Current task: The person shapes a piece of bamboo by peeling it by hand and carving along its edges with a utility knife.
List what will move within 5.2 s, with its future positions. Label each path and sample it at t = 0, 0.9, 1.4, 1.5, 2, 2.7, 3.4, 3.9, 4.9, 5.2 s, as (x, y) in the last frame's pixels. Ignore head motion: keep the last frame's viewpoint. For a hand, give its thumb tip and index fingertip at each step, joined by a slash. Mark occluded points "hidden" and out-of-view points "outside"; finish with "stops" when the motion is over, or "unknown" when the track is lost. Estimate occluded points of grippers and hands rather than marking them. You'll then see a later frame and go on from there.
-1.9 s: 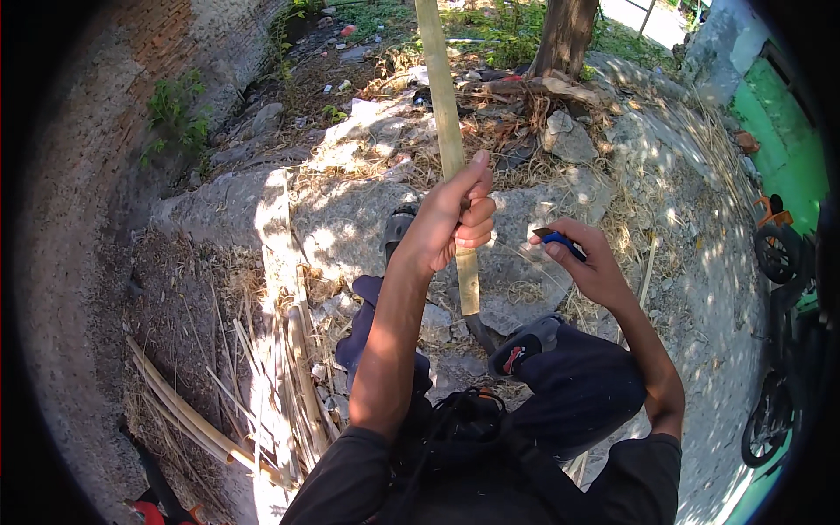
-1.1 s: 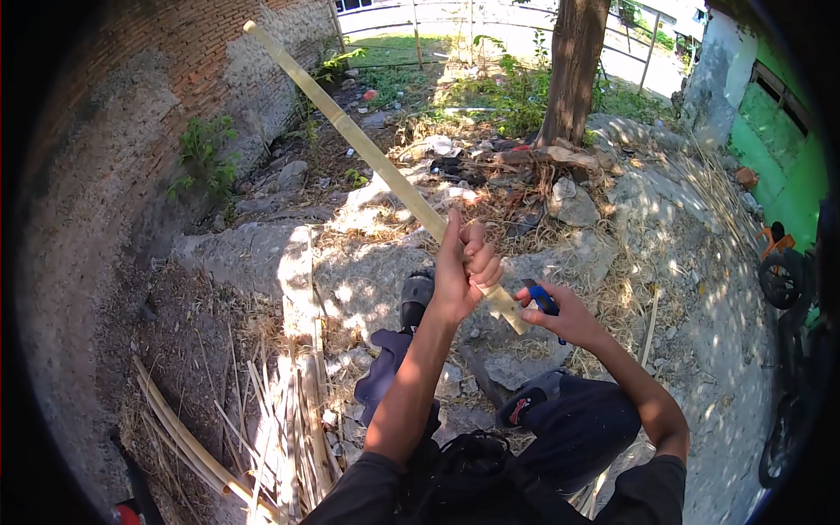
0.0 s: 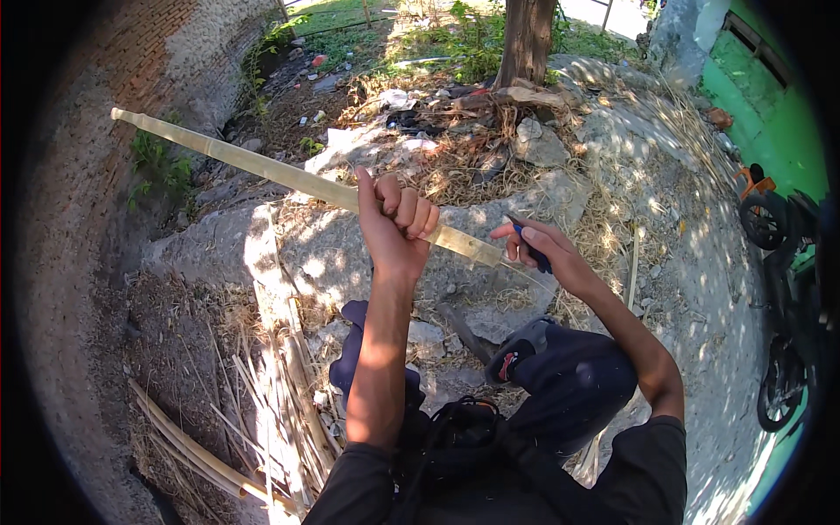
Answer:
long flat bamboo strip: (328, 192) (304, 194) (335, 200) (383, 217) (542, 206) (574, 236) (451, 48) (287, 117) (299, 37) (366, 24)
blue utility knife: (532, 245) (527, 235) (597, 212) (633, 211) (724, 263) (754, 287) (666, 280) (587, 298) stops
left hand: (358, 168)/(386, 215) (340, 174)/(374, 214) (453, 186)/(473, 191) (488, 225)/(483, 222) (422, 230)/(405, 176) (451, 240)/(442, 227) (441, 173)/(437, 207) (394, 159)/(393, 199) (316, 169)/(357, 190) (349, 168)/(382, 205)
right hand: (520, 240)/(500, 238) (505, 242)/(504, 231) (590, 190)/(582, 196) (631, 186)/(621, 191) (735, 231)/(726, 238) (766, 254)/(760, 264) (676, 250)/(668, 250) (571, 300)/(570, 302) (575, 309)/(570, 304) (572, 310)/(570, 305)

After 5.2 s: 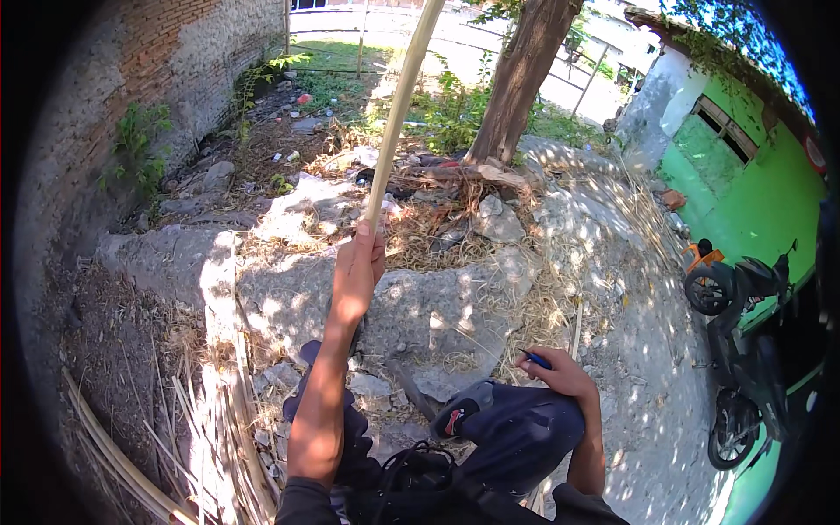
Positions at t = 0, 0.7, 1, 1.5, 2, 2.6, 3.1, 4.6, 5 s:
long flat bamboo strip: (403, 92) (260, 179) (172, 197) (156, 258) (361, 131) (379, 131) (390, 167) (411, 230) (366, 266)
blue utility knife: (538, 360) (542, 358) (543, 358) (543, 358) (542, 357) (544, 358) (562, 316) (469, 326) (464, 336)
left hand: (357, 217)/(375, 256) (373, 225)/(345, 257) (360, 226)/(333, 261) (370, 229)/(342, 265) (382, 240)/(364, 262) (416, 254)/(388, 259) (368, 225)/(437, 228) (350, 203)/(409, 201) (346, 221)/(366, 220)
right hand: (525, 367)/(523, 364) (530, 364)/(527, 364) (531, 364)/(528, 364) (531, 363)/(528, 363) (531, 363)/(527, 364) (531, 364)/(529, 363) (570, 300)/(551, 308) (437, 336)/(443, 324) (448, 324)/(445, 318)

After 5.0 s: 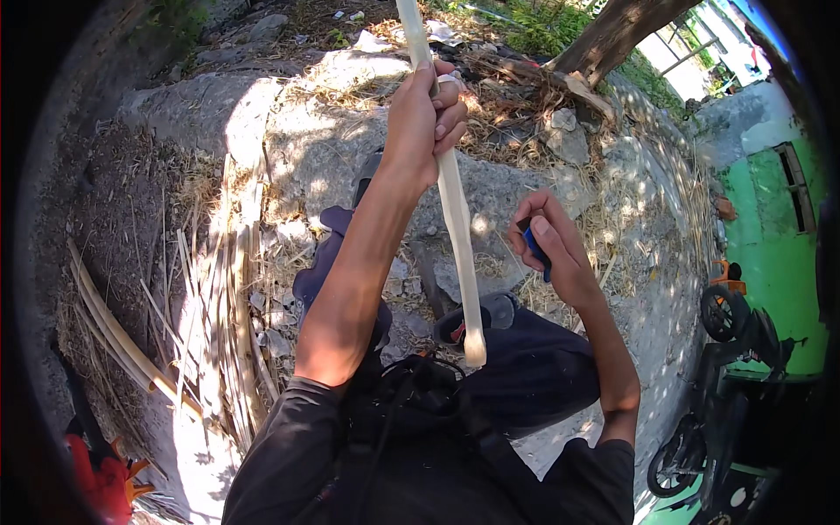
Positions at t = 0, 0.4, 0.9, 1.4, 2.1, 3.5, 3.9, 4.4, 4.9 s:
long flat bamboo strip: (437, 125) (451, 132) (448, 135) (449, 134) (452, 133) (447, 137) stops
blue utility knife: (537, 248) (509, 242) (507, 244) (509, 240) (510, 245) (502, 250) (493, 284) (498, 253) (499, 271)
left hand: (427, 64)/(453, 71) (445, 68)/(471, 78) (439, 69)/(463, 78) (440, 71)/(463, 81) (439, 69)/(462, 79) (442, 72)/(465, 85) stops
right hand: (525, 227)/(520, 219) (488, 237)/(491, 240) (485, 237)/(487, 236) (489, 231)/(487, 233) (484, 245)/(484, 248) (482, 246)/(487, 244) (478, 276)/(481, 269) (487, 254)/(489, 239) (484, 277)/(490, 261)

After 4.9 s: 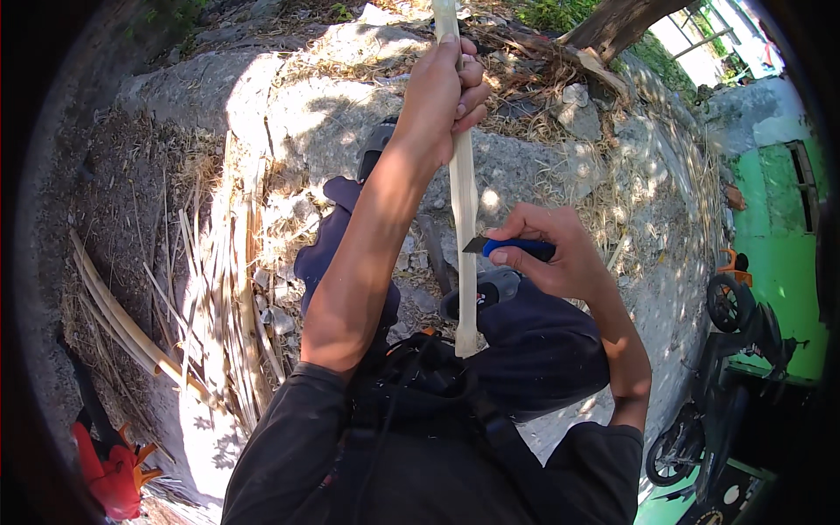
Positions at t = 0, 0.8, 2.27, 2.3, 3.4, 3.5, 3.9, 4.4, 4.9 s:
long flat bamboo strip: (455, 108) (457, 106) (454, 107) (455, 107) (446, 119) (447, 120) (456, 126) stops
blue utility knife: (512, 248) (514, 254) (510, 246) (510, 246) (512, 310) (510, 300) (511, 258) (512, 248) (511, 248)
left hand: (453, 38)/(476, 51) (451, 39)/(476, 51) (444, 32)/(464, 44) (445, 32)/(465, 44) (427, 27)/(439, 39) (425, 29)/(439, 40) (437, 32)/(453, 43) (440, 33)/(453, 45) (443, 35)/(463, 48)
right hand: (496, 254)/(502, 237) (498, 257)/(507, 243) (498, 248)/(506, 238) (498, 251)/(505, 240) (497, 329)/(504, 302) (496, 326)/(506, 296) (498, 282)/(511, 259) (501, 270)/(513, 251) (505, 266)/(518, 249)

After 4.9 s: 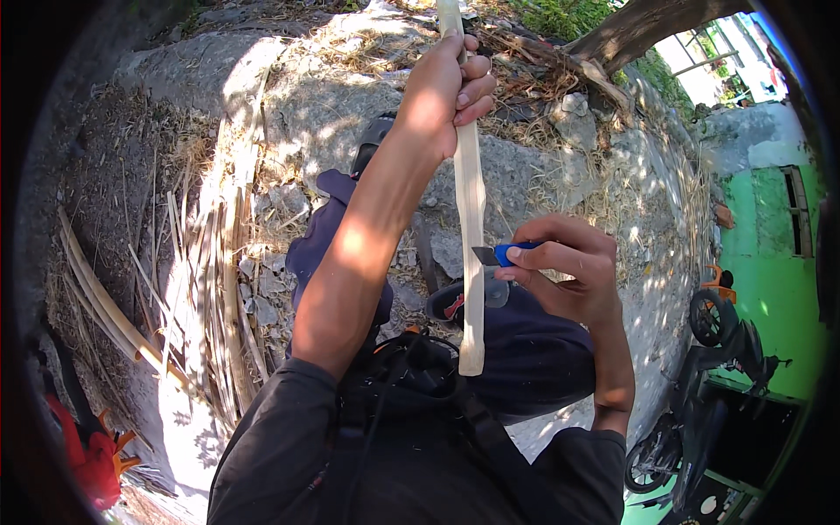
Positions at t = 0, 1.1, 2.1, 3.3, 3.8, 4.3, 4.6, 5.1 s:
long flat bamboo strip: (465, 125) (475, 135) (478, 137) (468, 129) (464, 125) (452, 81) (437, 72) (449, 78)
blue utility knife: (512, 253) (512, 249) (515, 233) (506, 248) (504, 242) (550, 232) (512, 234) (514, 248)
left hand: (459, 33)/(478, 48) (479, 47)/(495, 63) (484, 42)/(500, 59) (470, 36)/(488, 55) (467, 37)/(486, 56) outside/(464, 46) outside/(448, 36) outside/(474, 4)
right hand: (504, 271)/(520, 256) (509, 256)/(522, 248) (506, 224)/(507, 226) (493, 252)/(496, 251) (494, 240)/(501, 237) (536, 209)/(530, 219) (476, 260)/(488, 239) (462, 279)/(479, 251)

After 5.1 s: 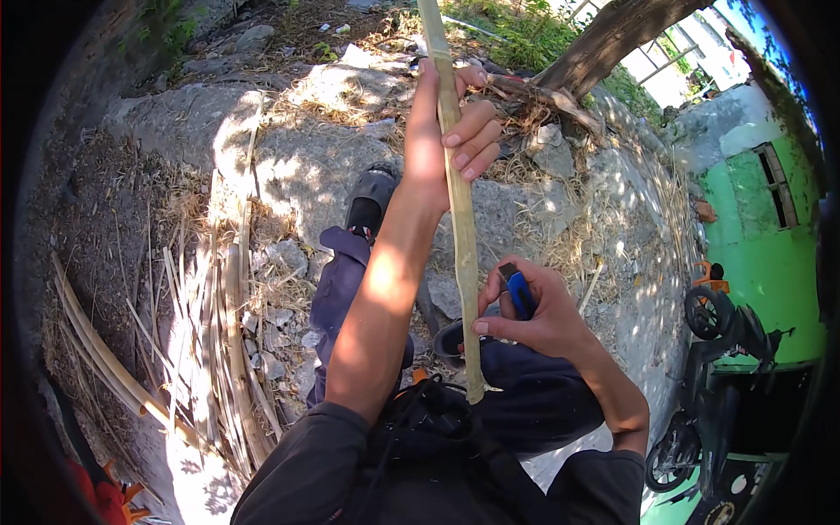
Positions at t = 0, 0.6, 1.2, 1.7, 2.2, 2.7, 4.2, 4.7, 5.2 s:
long flat bamboo strip: (454, 151) (456, 176) (523, 212) (520, 330) (520, 404) (499, 377) (446, 361) (452, 351) (461, 336)
blue utility knife: (518, 291) (588, 271) (616, 358) (637, 365) (623, 353) (596, 302) (533, 341) (532, 348) (539, 334)
left hand: (415, 63)/(473, 80) (444, 90)/(465, 95) (469, 114)/(485, 119) (344, 287)/(361, 277) (421, 448)/(417, 430) (554, 318)/(535, 344) (500, 323)/(485, 329) (511, 320)/(493, 325) (520, 310)/(494, 328)
right hand: (477, 324)/(488, 297) (582, 259)/(569, 255) (591, 356)/(601, 337) (642, 341)/(632, 335) (625, 326)/(608, 324) (589, 284)/(575, 277) (525, 341)/(526, 328) (522, 348)/(528, 330) (537, 336)/(539, 324)

